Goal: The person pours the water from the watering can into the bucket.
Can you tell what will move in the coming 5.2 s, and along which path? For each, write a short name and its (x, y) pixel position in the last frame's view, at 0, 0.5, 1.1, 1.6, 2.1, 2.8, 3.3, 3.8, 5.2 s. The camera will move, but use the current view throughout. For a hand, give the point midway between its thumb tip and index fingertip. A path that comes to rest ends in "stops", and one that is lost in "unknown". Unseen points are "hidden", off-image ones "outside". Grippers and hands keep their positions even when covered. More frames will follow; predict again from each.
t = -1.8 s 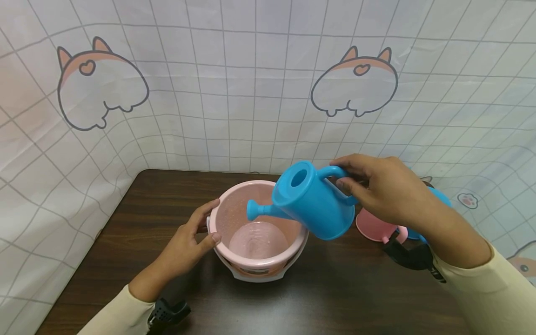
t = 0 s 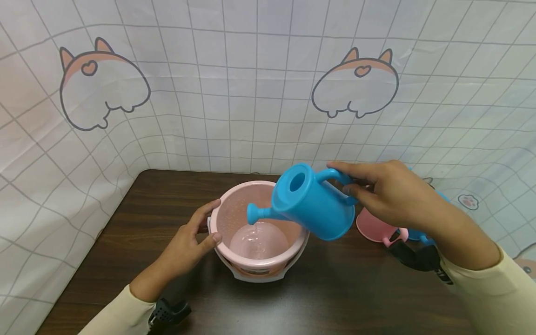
right hand: (334, 178) (332, 178) (331, 177) (329, 177) (327, 177) (324, 176) (322, 176) stops

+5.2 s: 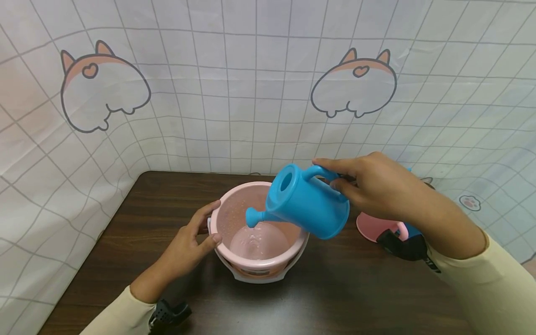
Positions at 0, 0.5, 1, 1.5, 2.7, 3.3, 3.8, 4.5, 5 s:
blue watering can: (307, 201) (307, 201) (308, 201) (307, 201) (304, 202) (301, 202) (298, 202) stops
right hand: (319, 174) (318, 174) (320, 174) (321, 172) (310, 173) (301, 172) (295, 173) (289, 175) (289, 175)

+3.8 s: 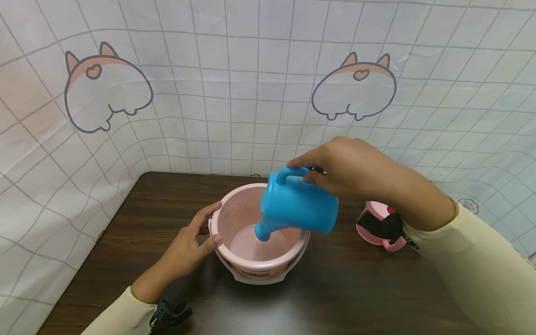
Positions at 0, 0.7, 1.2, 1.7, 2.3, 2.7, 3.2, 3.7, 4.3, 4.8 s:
blue watering can: (299, 203) (298, 204) (297, 204) (300, 203) (308, 202) (314, 203) (323, 206) (333, 211) (342, 212) (346, 204)
right hand: (296, 174) (291, 176) (290, 176) (295, 175) (315, 174) (332, 177) (352, 186) (367, 199) (376, 215) (371, 218)

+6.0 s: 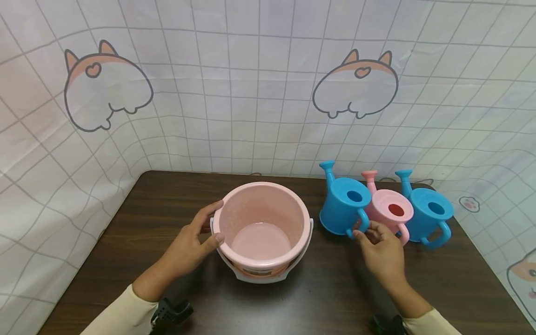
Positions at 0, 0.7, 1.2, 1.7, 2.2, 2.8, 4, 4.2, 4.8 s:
pink watering can: (387, 214) (387, 214) (387, 214) (387, 214) (387, 214) (387, 216) (390, 209) (393, 204) (408, 187)
right hand: (355, 223) (351, 226) (354, 228) (385, 227) (403, 233) (394, 234) (400, 227) (405, 223) (430, 202)

